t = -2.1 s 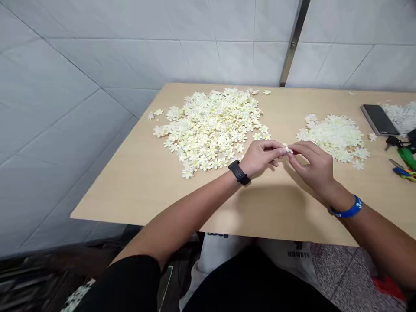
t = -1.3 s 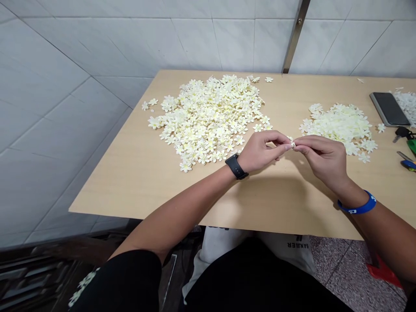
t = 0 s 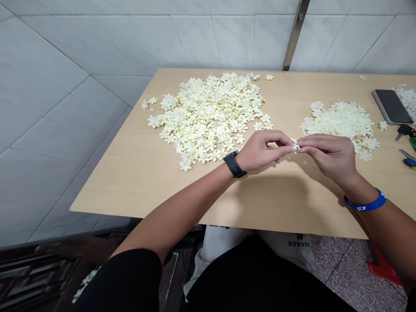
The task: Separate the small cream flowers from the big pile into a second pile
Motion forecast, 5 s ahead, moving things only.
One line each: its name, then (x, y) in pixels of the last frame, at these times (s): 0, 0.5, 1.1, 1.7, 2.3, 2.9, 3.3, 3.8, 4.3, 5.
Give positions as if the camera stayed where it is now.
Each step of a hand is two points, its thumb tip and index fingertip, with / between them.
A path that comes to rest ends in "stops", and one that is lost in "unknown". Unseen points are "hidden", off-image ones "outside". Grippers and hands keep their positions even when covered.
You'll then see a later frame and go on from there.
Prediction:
left hand: (303, 151)/(293, 152) (304, 153)/(293, 153) (303, 156)/(293, 155) (292, 144)/(290, 144) (291, 143)/(293, 145) (296, 145)/(294, 148) (292, 146)/(294, 150) (294, 146)/(294, 149) (295, 150)/(296, 153) (296, 152)/(294, 152)

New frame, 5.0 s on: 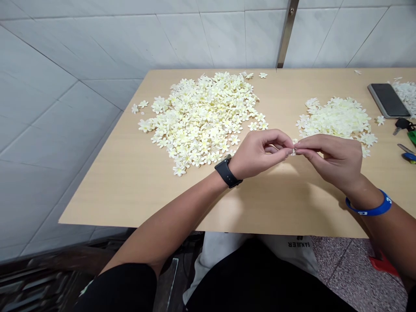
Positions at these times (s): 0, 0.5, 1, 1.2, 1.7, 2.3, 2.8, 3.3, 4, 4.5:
left hand: (292, 151)/(291, 152) (287, 149)/(286, 148) (284, 148)/(289, 151) (287, 147)/(291, 145) (289, 148)/(292, 145) (294, 147)/(289, 145) (289, 148)/(289, 147) (285, 150)/(293, 152) (291, 151)/(286, 151) (290, 144)/(288, 145)
right hand: (296, 151)/(294, 154) (297, 146)/(293, 145) (292, 148)/(291, 148) (291, 148)/(291, 146) (291, 147)/(291, 146) (291, 149)/(292, 150) (292, 147)/(291, 149) (292, 146)/(292, 150) (296, 144)/(294, 146) (292, 139)/(295, 143)

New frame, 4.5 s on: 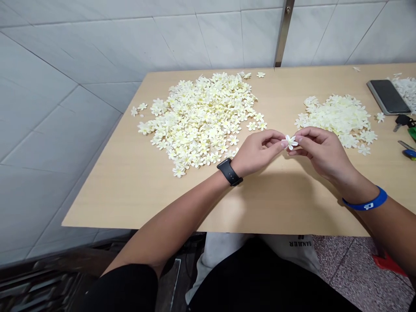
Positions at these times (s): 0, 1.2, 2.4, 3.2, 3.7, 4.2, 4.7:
small cream flower: (291, 142) (284, 147) (284, 150) (283, 151) (285, 150) (283, 150) (282, 146)
left hand: (289, 143)/(286, 144) (282, 144)/(284, 154) (282, 151)/(282, 156) (279, 149)/(280, 156) (282, 150)/(281, 156) (287, 151)/(282, 156) (287, 149)/(286, 152)
right hand: (291, 138)/(294, 142) (283, 145)/(286, 151) (284, 153)/(283, 155) (285, 155)/(283, 157) (286, 153)/(284, 154) (286, 152)/(289, 151) (283, 153)/(288, 151)

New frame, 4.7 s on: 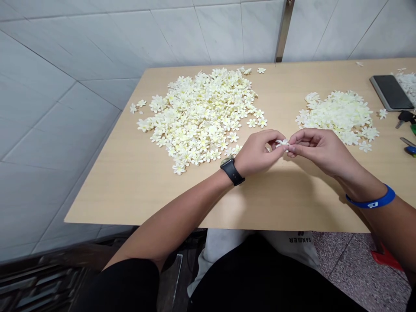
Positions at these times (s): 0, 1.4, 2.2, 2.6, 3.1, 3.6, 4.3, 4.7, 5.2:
left hand: (287, 146)/(286, 148) (285, 147)/(285, 151) (284, 142)/(281, 145) (283, 143)/(278, 152) (289, 141)/(281, 147) (281, 141)/(280, 144) (290, 138)/(282, 145) (288, 137)/(281, 143) (279, 139)/(278, 145)
right hand: (284, 150)/(288, 148) (285, 147)/(288, 149) (289, 145)/(292, 149) (281, 147)/(285, 151) (284, 140)/(291, 148) (285, 137)/(288, 147) (286, 142)/(289, 151) (286, 142)/(289, 152) (290, 140)/(291, 143)

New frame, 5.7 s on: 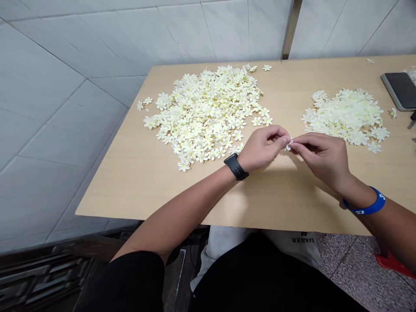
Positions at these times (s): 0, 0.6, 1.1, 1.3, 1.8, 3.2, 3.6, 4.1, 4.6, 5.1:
small cream flower: (289, 144) (292, 141) (295, 137) (295, 136) (296, 136) (292, 138) (292, 148) (290, 150) (294, 139) (291, 143)
left hand: (292, 138)/(288, 145) (291, 139)/(290, 145) (296, 143)/(293, 146) (297, 142)/(292, 145) (295, 143)/(294, 147) (292, 137)/(285, 144) (295, 145)/(287, 152) (301, 140)/(277, 155) (291, 137)/(294, 139) (301, 141)/(286, 146)
right hand: (289, 143)/(289, 150) (292, 141)/(293, 142) (294, 139)/(294, 139) (294, 140)/(297, 140) (293, 142)/(296, 142) (294, 141)/(296, 140) (295, 144)/(295, 149) (288, 144)/(292, 151) (293, 141)/(295, 146) (293, 141)/(293, 143)

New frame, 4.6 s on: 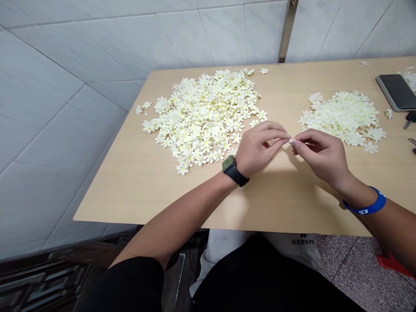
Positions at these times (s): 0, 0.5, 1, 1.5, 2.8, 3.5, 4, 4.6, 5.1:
small cream flower: hidden hidden (269, 156) (269, 156) (269, 156) (270, 151) (288, 141) (289, 140) (294, 136)
left hand: (288, 139)/(292, 141) (298, 143)/(283, 148) (293, 136)/(284, 141) (296, 135)/(287, 141) (273, 137)/(274, 140) (268, 158)/(269, 153) (288, 148)/(287, 144) (293, 149)/(289, 141) (285, 135)/(282, 133)
right hand: (291, 143)/(293, 148) (290, 143)/(290, 145) (288, 144)/(290, 133) (289, 143)/(291, 146) (343, 106)/(340, 111) (317, 124)/(306, 124) (286, 144)/(288, 143) (292, 141)/(290, 144) (292, 137)/(296, 141)

